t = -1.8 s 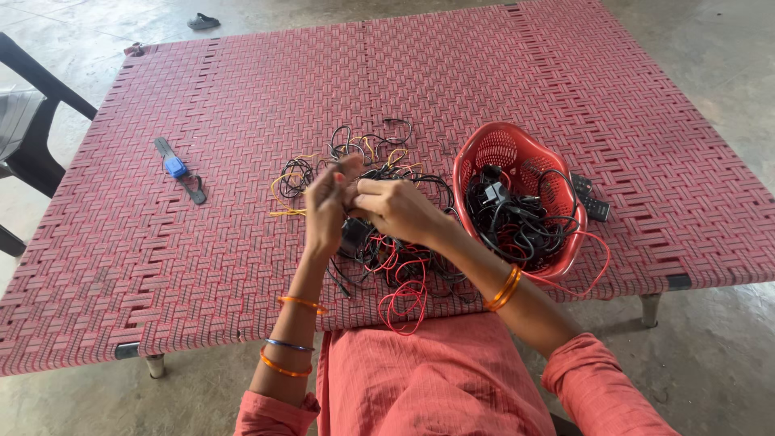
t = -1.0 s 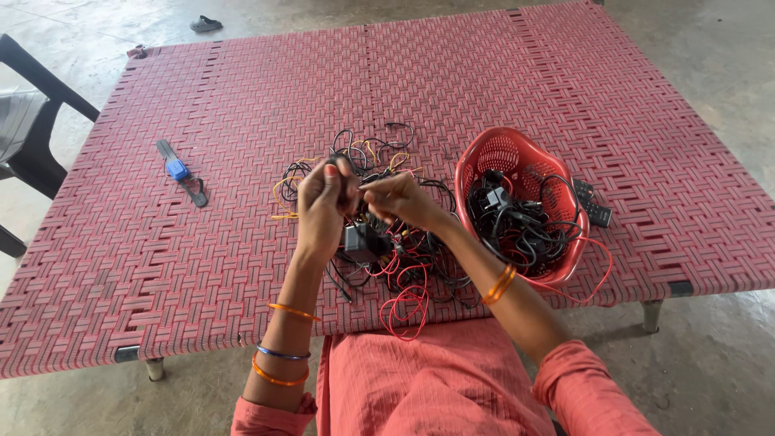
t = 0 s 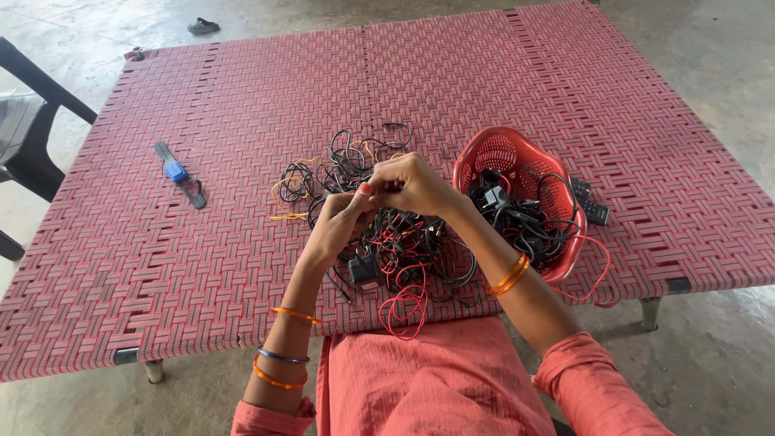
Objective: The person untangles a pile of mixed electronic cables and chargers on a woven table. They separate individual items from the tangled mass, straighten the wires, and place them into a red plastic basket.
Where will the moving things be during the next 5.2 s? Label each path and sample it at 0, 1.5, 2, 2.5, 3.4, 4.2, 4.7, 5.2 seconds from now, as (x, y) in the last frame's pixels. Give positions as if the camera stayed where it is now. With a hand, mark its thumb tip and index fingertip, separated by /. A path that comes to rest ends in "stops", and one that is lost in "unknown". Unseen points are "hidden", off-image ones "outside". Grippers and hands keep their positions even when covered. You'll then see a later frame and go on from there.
black charger with cord: (362, 265) (335, 248) (310, 254) (335, 235) (329, 250) (314, 236) (316, 250) (313, 236)
left hand: (362, 187)/(376, 212) (299, 160)/(300, 189) (280, 160)/(288, 182) (319, 169)/(320, 203) (311, 167)/(317, 189) (269, 138)/(285, 175) (314, 152)/(324, 170) (341, 167)/(342, 179)
right hand: (370, 203)/(367, 192) (377, 212)/(381, 204) (404, 185)/(409, 178) (367, 219)/(373, 213) (357, 205)/(345, 184) (361, 253)/(361, 249) (389, 194)/(383, 192) (365, 219)/(367, 195)

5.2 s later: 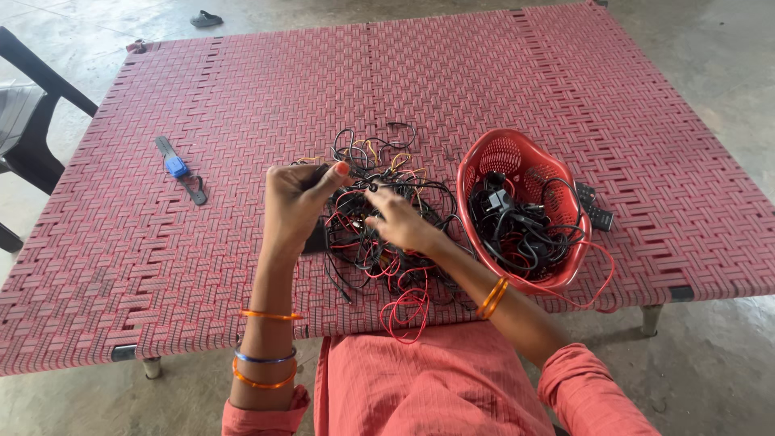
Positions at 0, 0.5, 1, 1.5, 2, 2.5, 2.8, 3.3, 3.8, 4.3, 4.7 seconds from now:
black charger with cord: (315, 236) (326, 238) (361, 268) (341, 237) (363, 264) (362, 260) (346, 250) (298, 239) (316, 244) (333, 260) (332, 251)
left hand: (345, 167)/(345, 179) (327, 172)/(338, 196) (324, 176)/(332, 201) (303, 164)/(309, 141) (367, 197)/(385, 216) (355, 181)/(366, 210) (319, 152)/(333, 184) (208, 130)/(245, 166) (250, 153)/(275, 181) (322, 170)/(337, 198) (300, 165)/(322, 160)
right hand: (366, 219)/(368, 195) (392, 162)/(385, 143) (384, 180)/(404, 191) (365, 232)/(392, 248) (381, 176)/(396, 192) (384, 169)/(380, 168) (377, 192)/(369, 202) (379, 234)/(383, 245) (426, 86)/(416, 101) (371, 200)/(365, 154) (352, 223)/(338, 211)

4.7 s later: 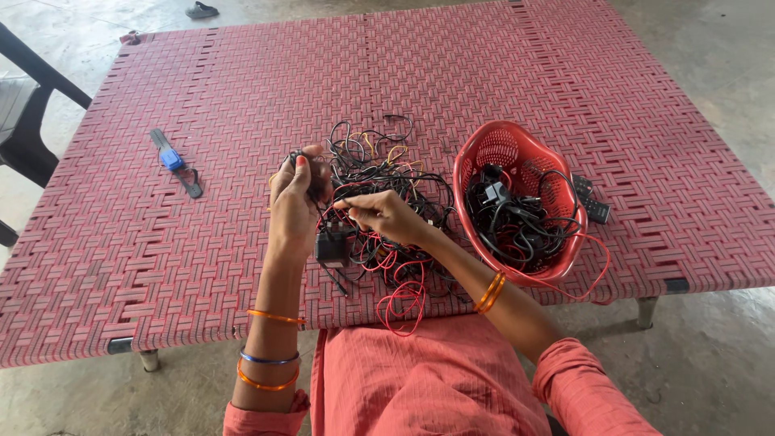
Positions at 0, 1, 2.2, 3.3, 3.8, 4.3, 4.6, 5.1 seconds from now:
black charger with cord: (331, 245) (352, 258) (348, 261) (323, 244) (338, 260) (339, 245) (342, 245) (347, 269)
left hand: (298, 157)/(320, 152) (356, 187)/(371, 212) (345, 180)/(353, 175) (307, 170)/(307, 195) (329, 180)/(330, 203) (303, 171)/(326, 162) (319, 169)/(326, 156) (351, 188)/(370, 213)
right hand: (351, 216)/(336, 204) (364, 191)/(359, 184) (382, 222)/(370, 222) (383, 220)/(375, 216) (358, 204)/(351, 164) (347, 221)/(339, 219) (357, 243)/(348, 228) (375, 198)/(367, 191)

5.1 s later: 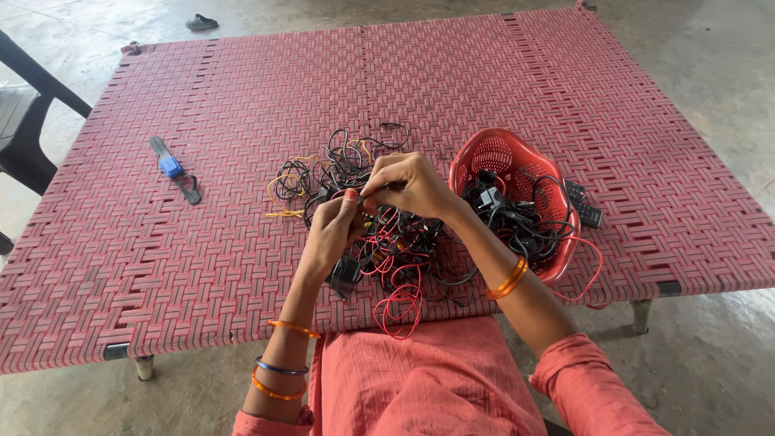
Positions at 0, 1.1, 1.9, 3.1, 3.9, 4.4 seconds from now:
black charger with cord: (344, 271) (346, 248) (353, 256) (327, 212) (349, 260) (362, 246)
left hand: (348, 192)/(367, 217) (325, 179)/(336, 163) (357, 169)/(365, 200) (280, 130)/(301, 118) (352, 177)/(378, 209) (330, 168)/(358, 179)
right hand: (372, 201)/(364, 194) (356, 246)/(337, 224) (371, 174)/(376, 167) (349, 205)/(347, 201) (367, 179)/(367, 170) (363, 207)/(361, 216)

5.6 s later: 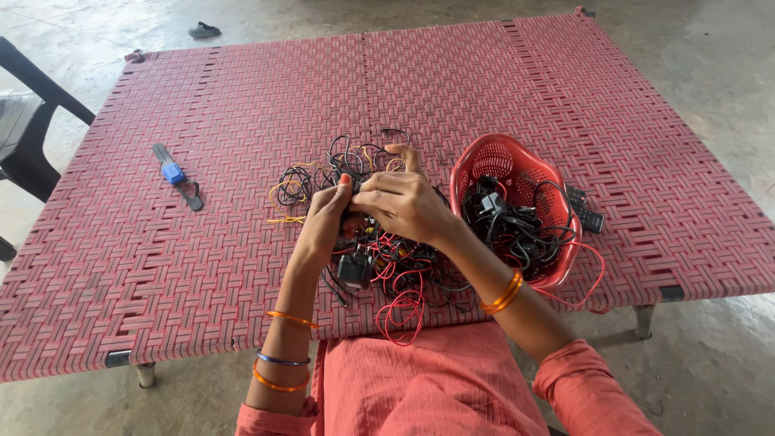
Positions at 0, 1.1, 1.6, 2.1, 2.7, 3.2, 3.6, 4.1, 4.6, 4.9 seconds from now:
black charger with cord: (354, 266) (346, 253) (360, 265) (366, 258) (412, 250) (435, 221) (478, 195) (547, 176) (532, 201) (526, 206)
left hand: (343, 178)/(356, 208) (344, 186)/(348, 204) (352, 200)/(358, 208) (373, 187)/(381, 196) (407, 181)/(405, 193) (438, 159)/(428, 161) (499, 126)/(486, 127) (507, 181)/(512, 164) (507, 210)/(519, 176) (505, 214)/(519, 182)
right hand: (359, 209)/(358, 205) (361, 202)/(355, 192) (363, 222)/(340, 187) (383, 199)/(362, 177) (408, 193)/(406, 169) (454, 174)/(452, 151) (477, 179)/(452, 198) (530, 184)/(541, 173) (514, 213)/(532, 195) (507, 222)/(538, 193)

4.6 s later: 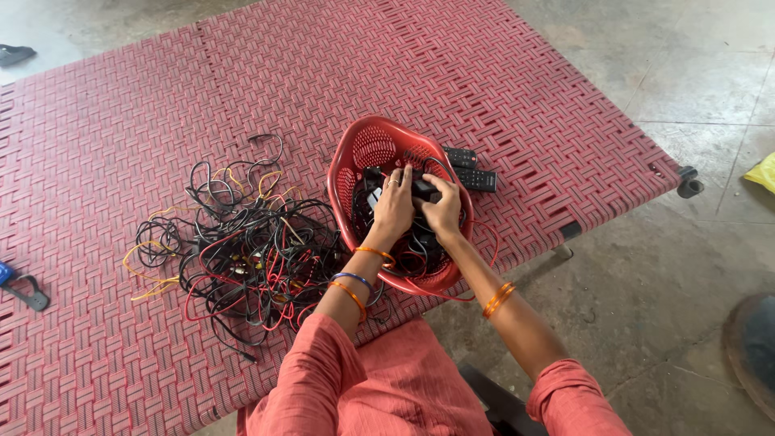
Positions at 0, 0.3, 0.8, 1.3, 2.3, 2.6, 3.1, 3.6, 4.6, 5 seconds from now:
thin black cable: hidden hidden hidden hidden (219, 221) (104, 234) (225, 203) (227, 136) (227, 248) (190, 256)
left hand: (405, 200)/(405, 163) (405, 205)/(408, 169) (344, 214)/(328, 173) (272, 280)/(269, 267) (169, 223)/(167, 217) (26, 227)/(24, 221) (229, 233)/(241, 233) (223, 230)/(233, 231) (217, 244)/(238, 249) (134, 251)/(168, 221)
right hand: (413, 201)/(425, 177) (412, 209)/(433, 171) (351, 218)/(356, 180) (294, 273)/(285, 261) (241, 255)/(243, 249) (276, 283)/(279, 282) (206, 188)/(204, 200) (192, 83)/(178, 88) (232, 234)/(216, 214) (231, 263)/(223, 264)

